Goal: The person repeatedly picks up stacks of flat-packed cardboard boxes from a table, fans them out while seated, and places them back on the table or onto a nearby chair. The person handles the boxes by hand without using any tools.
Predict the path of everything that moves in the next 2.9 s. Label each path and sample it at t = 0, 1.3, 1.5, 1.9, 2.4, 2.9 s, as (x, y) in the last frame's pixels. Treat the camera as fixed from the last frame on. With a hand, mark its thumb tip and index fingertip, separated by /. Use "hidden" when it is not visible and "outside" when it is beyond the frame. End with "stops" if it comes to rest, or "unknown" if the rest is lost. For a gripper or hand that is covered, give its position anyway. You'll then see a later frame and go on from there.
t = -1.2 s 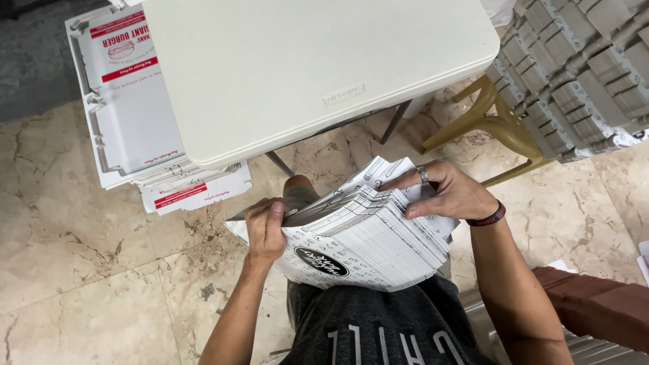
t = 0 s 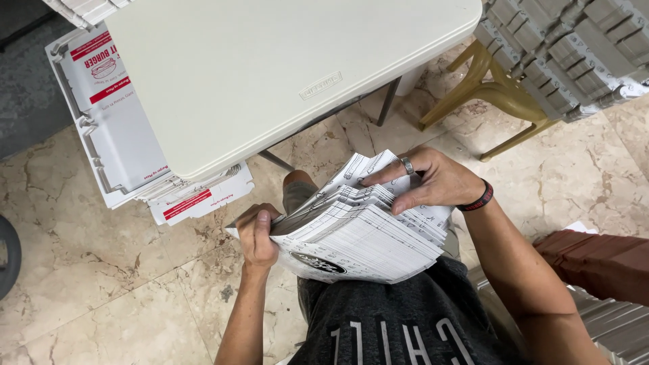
right hand: (390, 214)/(369, 183) (383, 205)/(362, 180) (383, 200)/(365, 189) (383, 232)/(367, 196) (384, 226)/(368, 193) (382, 196)/(363, 189)

